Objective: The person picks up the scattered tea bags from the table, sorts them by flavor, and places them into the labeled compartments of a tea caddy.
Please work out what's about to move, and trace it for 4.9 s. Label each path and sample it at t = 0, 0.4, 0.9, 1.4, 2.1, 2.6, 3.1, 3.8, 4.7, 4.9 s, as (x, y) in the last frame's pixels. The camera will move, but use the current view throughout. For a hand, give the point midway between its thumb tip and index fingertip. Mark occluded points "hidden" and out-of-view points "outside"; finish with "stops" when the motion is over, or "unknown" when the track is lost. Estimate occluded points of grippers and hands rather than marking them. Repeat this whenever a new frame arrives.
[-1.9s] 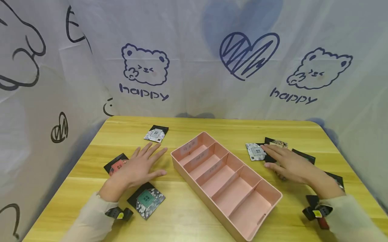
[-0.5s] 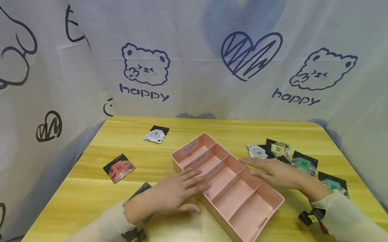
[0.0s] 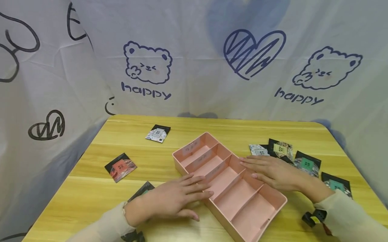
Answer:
pink divided tea caddy: (227, 184) (227, 183) (220, 177) (219, 175) (219, 174) (220, 172) (219, 167) (218, 161) stops
left hand: (204, 200) (201, 197) (192, 186) (195, 177) (196, 172) (197, 168) (196, 161) (196, 157) (198, 153) (199, 153)
right hand: (243, 166) (243, 165) (239, 169) (239, 173) (242, 178) (246, 184) (244, 181) (238, 176) (239, 180) (239, 183)

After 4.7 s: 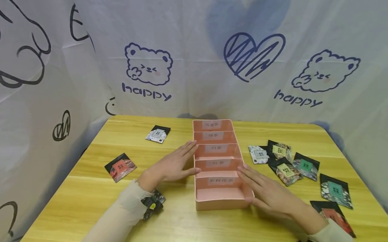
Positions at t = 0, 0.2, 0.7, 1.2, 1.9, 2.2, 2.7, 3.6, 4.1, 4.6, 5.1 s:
pink divided tea caddy: (219, 161) (220, 162) (220, 166) (224, 169) stops
left hand: (197, 154) (198, 154) (199, 159) (200, 162) stops
right hand: (238, 181) (238, 184) (236, 194) (238, 198) (239, 199) (241, 199) (251, 179) (276, 163) (282, 165) stops

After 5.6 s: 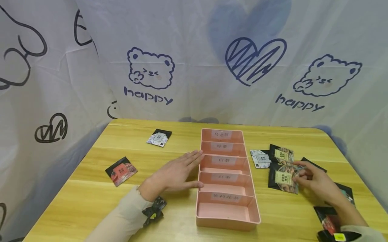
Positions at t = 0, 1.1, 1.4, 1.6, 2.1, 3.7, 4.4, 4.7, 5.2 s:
yellow-label tea bag: (283, 177) (274, 161) (270, 153) (266, 148) (256, 137) (231, 130) (230, 136) stops
right hand: (285, 167) (273, 148) (267, 140) (264, 135) (251, 125) (225, 118) (225, 128) (224, 133) (224, 134)

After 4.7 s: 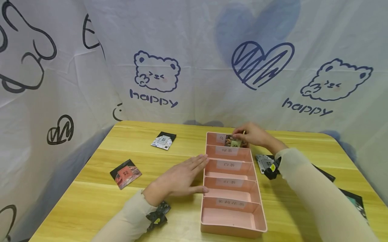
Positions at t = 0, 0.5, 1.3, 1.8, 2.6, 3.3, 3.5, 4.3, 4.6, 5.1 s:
right hand: (229, 136) (230, 138) (245, 132) (261, 135) (282, 148) (286, 155) (286, 156) (286, 158) (287, 157) (288, 153)

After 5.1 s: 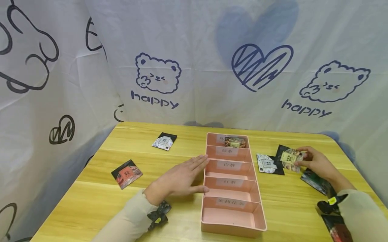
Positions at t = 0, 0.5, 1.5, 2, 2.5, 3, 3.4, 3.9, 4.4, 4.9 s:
yellow-label tea bag: (289, 158) (288, 155) (277, 143) (263, 137) (247, 132) (232, 131) (225, 134) (221, 138) (219, 140) (217, 143)
right hand: (288, 154) (290, 148) (274, 130) (260, 125) (243, 120) (229, 120) (222, 123) (218, 127) (215, 132) (213, 137)

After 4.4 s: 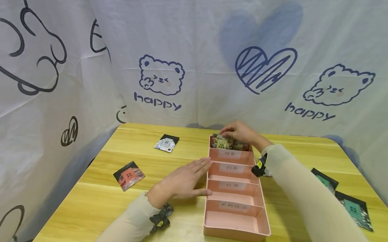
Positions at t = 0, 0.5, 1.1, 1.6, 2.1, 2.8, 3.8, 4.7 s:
right hand: (218, 134) (215, 139) (220, 134) (228, 131) (240, 134) (253, 145) (258, 155) (259, 161)

